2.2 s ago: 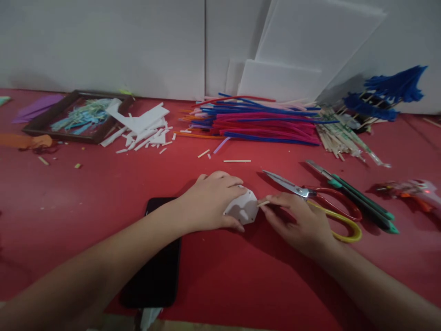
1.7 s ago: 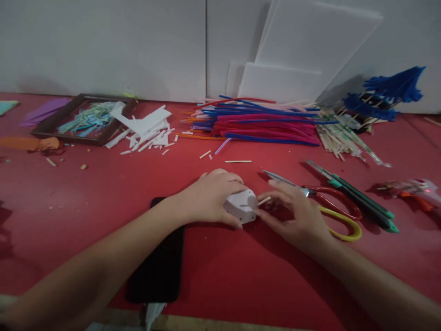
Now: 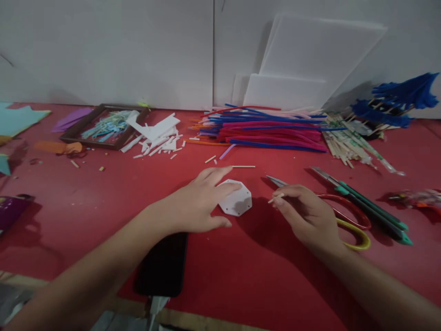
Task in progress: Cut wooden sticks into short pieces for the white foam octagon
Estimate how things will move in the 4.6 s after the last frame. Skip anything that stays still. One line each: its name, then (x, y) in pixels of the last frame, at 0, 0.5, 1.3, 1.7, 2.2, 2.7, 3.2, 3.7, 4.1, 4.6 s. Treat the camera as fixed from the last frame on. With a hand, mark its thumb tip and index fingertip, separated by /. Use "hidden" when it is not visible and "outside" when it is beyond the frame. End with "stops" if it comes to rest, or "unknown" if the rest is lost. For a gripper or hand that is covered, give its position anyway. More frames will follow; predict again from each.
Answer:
short wooden stick: (276, 199) (271, 201) (264, 185) (262, 176) (263, 180) (252, 192) (252, 193) (263, 185) (262, 177) (263, 173)
medium-length wooden stick: (243, 166) (243, 166) (243, 166) (245, 164) (248, 175) (248, 198) (248, 200) (261, 185) (265, 181) (268, 177)
left hand: (224, 222)/(238, 190) (181, 220)/(188, 187) (231, 193)/(228, 173) (240, 170)/(243, 164) (253, 172)/(251, 175) (250, 195)/(251, 199) (246, 196)/(247, 203) (259, 190)/(255, 198) (267, 177)/(262, 184) (244, 189)/(238, 188)
right hand: (275, 199)/(273, 199) (271, 200)/(268, 202) (265, 184)/(267, 170) (266, 173)/(264, 167) (265, 175)/(263, 170) (253, 188)/(252, 183) (254, 190)/(249, 185) (263, 188)/(259, 178) (262, 187)/(259, 193) (263, 185)/(260, 189)

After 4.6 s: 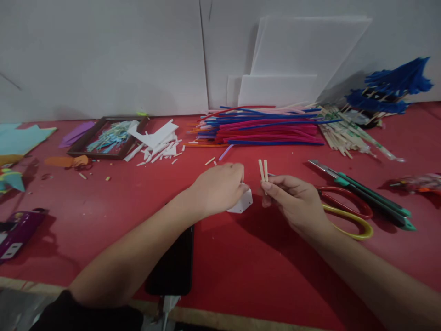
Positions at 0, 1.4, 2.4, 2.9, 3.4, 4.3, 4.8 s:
white foam octagon: (238, 199) (242, 175) stops
short wooden stick: (261, 171) (248, 220) (245, 210) (245, 210) (244, 207) (241, 199) (241, 199)
medium-length wooden stick: (266, 175) (251, 218) (246, 208) (246, 208) (245, 205) (242, 198) (242, 197)
left hand: (245, 188)/(240, 188) (270, 214)/(259, 221) (258, 213)/(248, 207) (259, 211)/(242, 207) (259, 210)/(242, 205) (254, 198)/(237, 197) (253, 199)/(247, 197)
right hand: (262, 183)/(260, 187) (266, 204)/(251, 199) (246, 226)/(242, 195) (245, 225)/(243, 196) (244, 222)/(241, 195) (248, 214)/(247, 216) (248, 213)/(248, 216)

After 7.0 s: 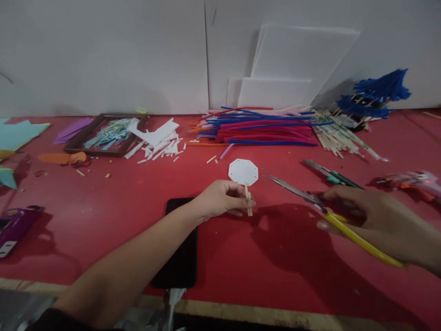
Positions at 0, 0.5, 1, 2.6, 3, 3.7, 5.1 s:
scissors with red and yellow handles: hidden hidden hidden (306, 221) (306, 222) hidden (276, 206)
left hand: (264, 207)/(249, 204) (258, 213)/(252, 212) (255, 214)/(256, 213) (249, 218)/(251, 217) (251, 218)/(252, 216) (249, 206)/(250, 204) (258, 203)/(252, 202)

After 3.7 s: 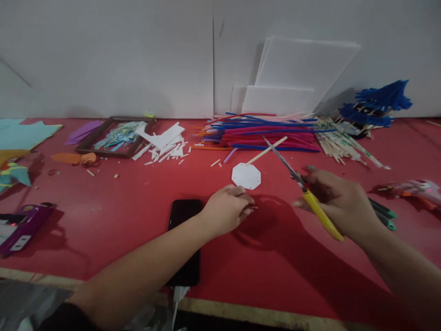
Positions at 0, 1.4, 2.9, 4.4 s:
medium-length wooden stick: (252, 207) (260, 199) (259, 197) (262, 204)
left hand: (252, 210)/(253, 208) (261, 207)/(255, 206) (257, 204)/(254, 205) (257, 211)/(256, 211)

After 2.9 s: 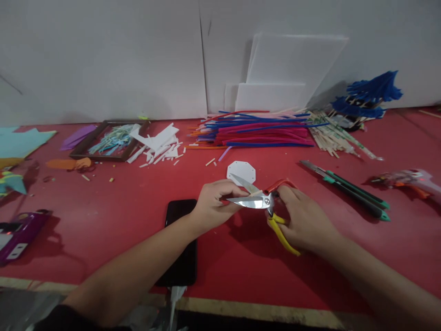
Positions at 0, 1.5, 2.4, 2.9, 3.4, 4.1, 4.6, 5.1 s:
medium-length wooden stick: (252, 194) (255, 201) (254, 198) (254, 197) (256, 198) (248, 185) (228, 178) (241, 186)
scissors with red and yellow handles: (270, 204) (273, 208) (272, 207) (272, 206) (273, 210) (265, 198) (265, 200) (291, 178)
left hand: (250, 201)/(248, 202) (250, 208)/(250, 208) (247, 203)/(249, 205) (244, 201)/(251, 207) (241, 204)/(251, 209) (240, 192)/(247, 193) (232, 183)/(228, 185) (240, 188)/(238, 191)
right hand: (270, 212)/(274, 206) (274, 216)/(279, 209) (270, 213)/(279, 208) (268, 212)/(280, 210) (272, 215)/(277, 212) (256, 215)/(263, 192) (255, 214)/(266, 199) (285, 189)/(301, 195)

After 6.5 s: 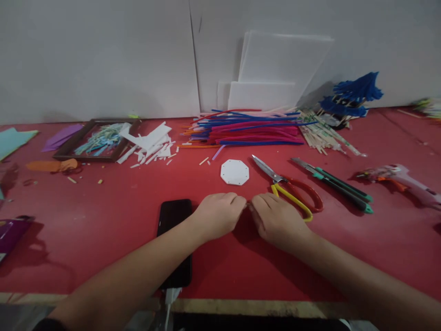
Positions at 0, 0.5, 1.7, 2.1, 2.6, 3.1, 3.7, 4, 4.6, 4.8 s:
short wooden stick: (238, 204) (238, 204) (238, 204) (238, 204) (238, 204) (238, 204) (238, 204) (238, 204) (236, 193) hidden
medium-length wooden stick: (248, 202) hidden hidden hidden hidden hidden (222, 175) hidden hidden hidden
long wooden stick: hidden hidden hidden hidden hidden hidden (274, 140) (266, 140) hidden hidden
left hand: (237, 207)/(236, 210) (243, 199)/(241, 202) (234, 203)/(241, 205) (237, 204)/(242, 206) (228, 201)/(240, 200) (224, 198)/(237, 197) (216, 176)/(219, 174) (213, 181)/(219, 175) (230, 194)/(227, 197) (233, 198)/(231, 200)
right hand: (253, 205)/(253, 215) (257, 194)/(252, 200) (311, 128)/(317, 123) (311, 147)/(316, 140) unknown

